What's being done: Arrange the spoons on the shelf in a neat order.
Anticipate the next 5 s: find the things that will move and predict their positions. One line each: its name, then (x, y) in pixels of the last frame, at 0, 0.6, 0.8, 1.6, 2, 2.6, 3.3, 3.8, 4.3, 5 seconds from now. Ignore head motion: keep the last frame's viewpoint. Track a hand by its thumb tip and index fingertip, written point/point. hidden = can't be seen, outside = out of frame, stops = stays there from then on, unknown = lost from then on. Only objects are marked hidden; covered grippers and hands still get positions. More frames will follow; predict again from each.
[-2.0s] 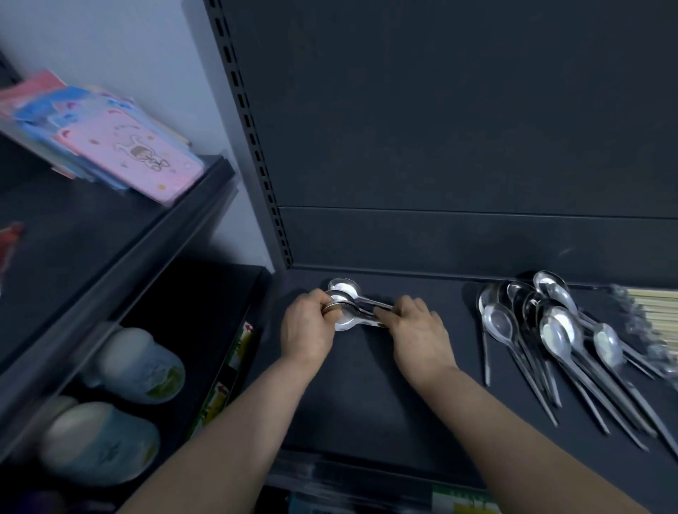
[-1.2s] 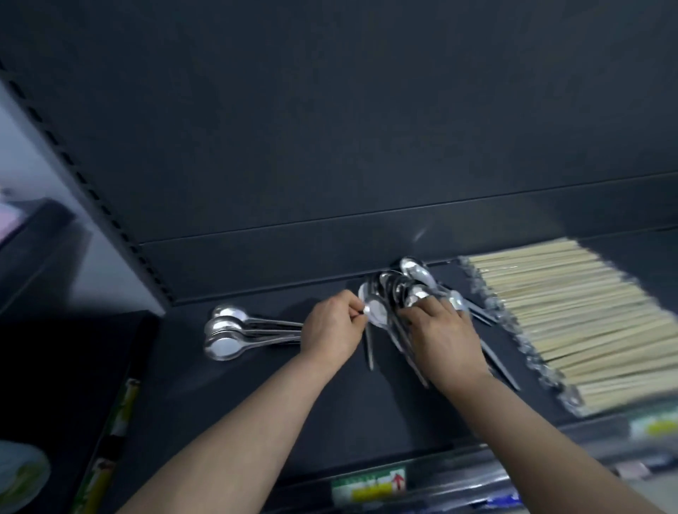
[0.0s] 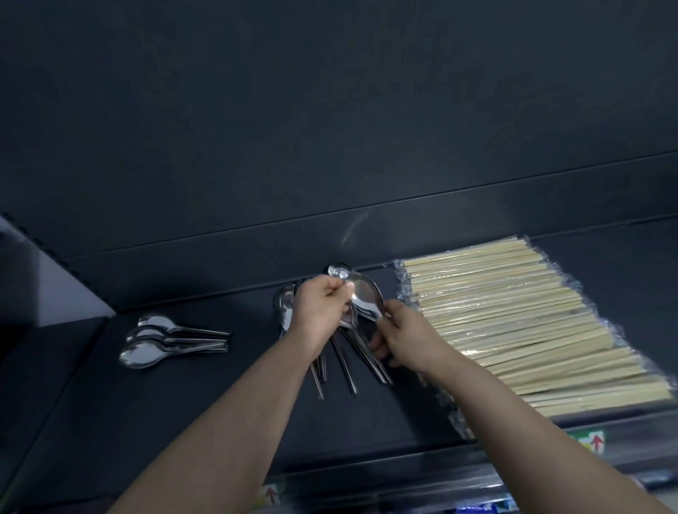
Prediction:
small bunch of steel spoons: (373, 308) (390, 302) (364, 308) (375, 317) (314, 322) (164, 355) (162, 361) stops
small bunch of steel spoons: (298, 343) (298, 343) (298, 343) (298, 343) (298, 343) (298, 343) (298, 343) (298, 343) (344, 338) (347, 307)
left hand: (346, 285)/(351, 289) (323, 287)/(314, 303) (336, 277)/(331, 291) (345, 283)/(339, 304) (295, 297)/(280, 295) (123, 368)/(123, 362) (205, 329)/(207, 322) (280, 304)/(281, 309) (338, 294)/(320, 281) (326, 281)/(324, 287)
right hand: (378, 319)/(374, 317) (398, 313)/(391, 295) (380, 303)/(371, 301) (390, 302)/(384, 299) (309, 319)/(302, 320) (205, 366)/(176, 348) (264, 369)/(245, 348) (357, 340)/(348, 331) (349, 343)/(351, 329) (354, 316)/(346, 310)

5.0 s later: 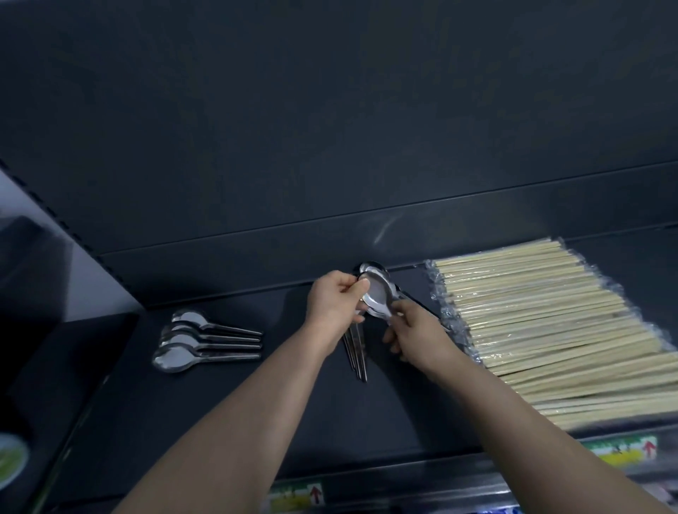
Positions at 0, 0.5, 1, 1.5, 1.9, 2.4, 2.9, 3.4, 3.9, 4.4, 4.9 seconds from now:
small bunch of steel spoons: (386, 306) (422, 296) (346, 304) (199, 355) (197, 363) (194, 369) stops
small bunch of steel spoons: (357, 350) (357, 350) (357, 350) (357, 350) (357, 350) (357, 350) (357, 350) (371, 310) (375, 320) (391, 306) (355, 321)
left hand: (363, 280)/(362, 286) (368, 283)/(362, 286) (322, 282)/(313, 278) (161, 359)/(166, 362) (160, 361)/(153, 345) (247, 326)/(254, 317) (313, 290)/(309, 285) (350, 281)/(345, 286) (354, 293)/(357, 297) (328, 288)/(316, 285) (325, 306)/(327, 298)
right hand: (392, 315)/(384, 310) (432, 312)/(425, 295) (349, 307)/(346, 317) (218, 364)/(213, 348) (239, 387)/(223, 369) (309, 366)/(296, 351) (385, 334)/(371, 315) (379, 314)/(373, 304) (401, 314)/(394, 304) (389, 310)/(391, 298) (360, 313)/(366, 306)

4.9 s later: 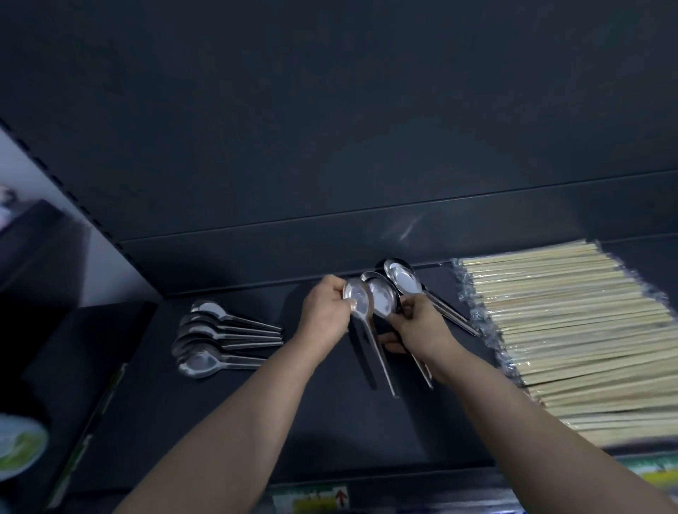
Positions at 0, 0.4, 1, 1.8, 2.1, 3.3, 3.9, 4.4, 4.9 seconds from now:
small bunch of steel spoons: (381, 320) (369, 324) (318, 337) (210, 377) (217, 381) (217, 381) (217, 381) (217, 381) hidden
small bunch of steel spoons: (420, 291) (420, 291) (420, 291) (420, 291) (420, 291) (416, 286) (400, 299) (390, 300) (263, 344)
left hand: (350, 303)/(353, 295) (349, 301)/(353, 304) (291, 326)/(294, 326) (183, 364)/(175, 346) (251, 343)/(255, 336) (388, 276)/(386, 268) (379, 292)/(358, 267) (367, 278)/(369, 274) (241, 337)/(243, 336)
right hand: (386, 312)/(392, 305) (371, 308)/(368, 311) (328, 347)/(324, 350) (251, 383)/(234, 360) (311, 385)/(294, 363) (434, 294)/(436, 289) (422, 314)/(414, 287) (394, 309)/(399, 290) (283, 357)/(289, 350)

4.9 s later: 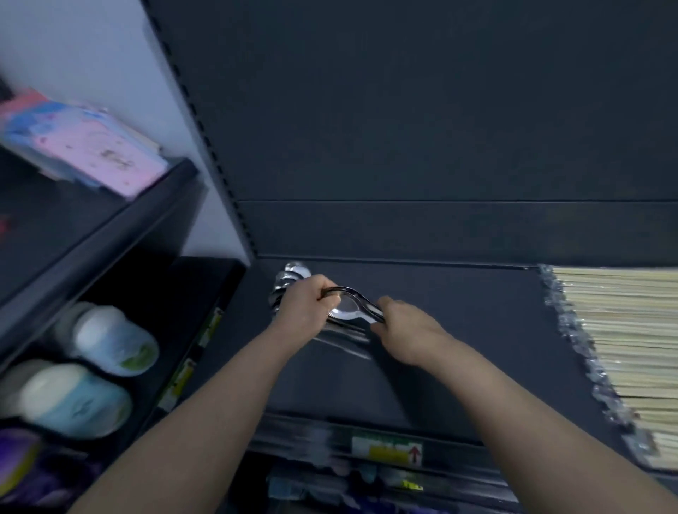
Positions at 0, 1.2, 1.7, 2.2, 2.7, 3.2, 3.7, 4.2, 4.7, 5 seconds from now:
stack of steel spoons: (309, 305) (305, 292) (349, 302) (385, 312) (383, 318) (385, 321) (388, 321) (388, 327) stops
left hand: (335, 297)/(338, 295) (300, 317)/(279, 254) (345, 316)/(335, 284) (381, 333)/(367, 289) (374, 326)/(362, 286) (374, 340)/(370, 306) (381, 349)/(366, 289) (370, 323)/(364, 287) (368, 321)/(354, 322) (376, 305)/(357, 293)
right hand: (373, 320)/(377, 316) (319, 317)/(332, 267) (365, 312)/(376, 296) (385, 327)/(404, 280) (394, 329)/(403, 289) (405, 333)/(406, 292) (391, 339)/(403, 296) (398, 356)/(387, 332) (400, 361)/(403, 343) (392, 338)/(401, 317)

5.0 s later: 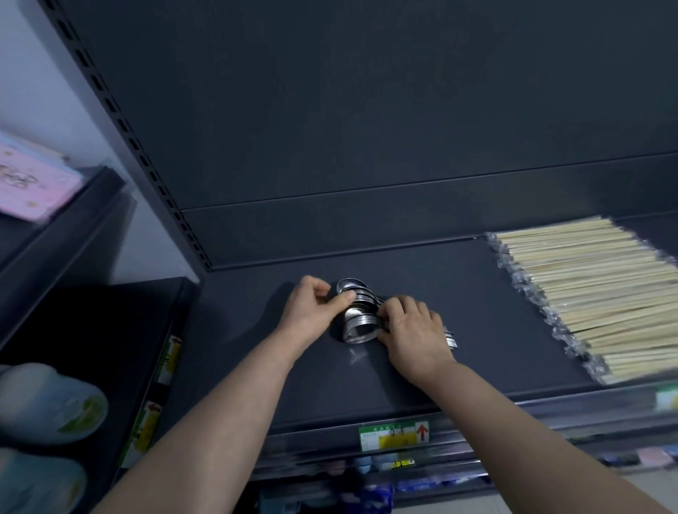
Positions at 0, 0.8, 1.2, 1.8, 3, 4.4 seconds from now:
stack of steel spoons: (373, 314) (381, 315) (384, 319) (375, 317) (353, 297) (354, 292)
left hand: (356, 296)/(333, 288) (363, 322)/(367, 292) (368, 327)/(366, 297) (355, 324)/(352, 289) (350, 310)/(323, 268) (350, 311)/(323, 268)
right hand: (377, 325)/(381, 303) (394, 324)/(394, 296) (401, 324)/(399, 300) (397, 326)/(383, 286) (368, 310)/(365, 275) (366, 306)/(365, 271)

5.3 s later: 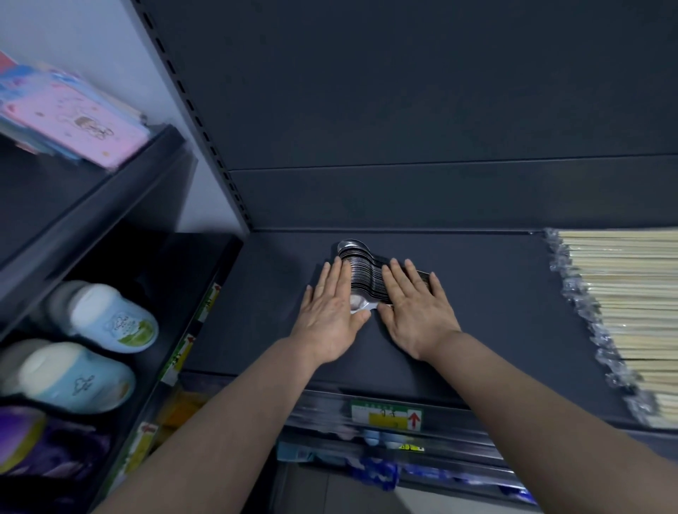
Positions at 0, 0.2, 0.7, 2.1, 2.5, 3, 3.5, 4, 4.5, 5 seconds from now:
stack of steel spoons: (372, 277) (372, 278) (376, 286) (375, 304) (374, 308) stops
left hand: (366, 305)/(345, 258) (369, 310)/(343, 262) (374, 323)/(342, 273) (372, 356)/(338, 296) (375, 363)/(335, 303) (373, 313)/(336, 264) (380, 292)/(349, 251) (383, 296)/(345, 254) (384, 276)/(348, 239) (379, 266)/(345, 238)
right hand: (380, 298)/(387, 261) (379, 304)/(385, 266) (379, 316)/(386, 276) (375, 344)/(384, 298) (376, 350)/(386, 304) (382, 315)/(394, 276) (380, 297)/(394, 264) (379, 302)/(393, 267) (383, 288)/(398, 256) (381, 285)/(393, 255)

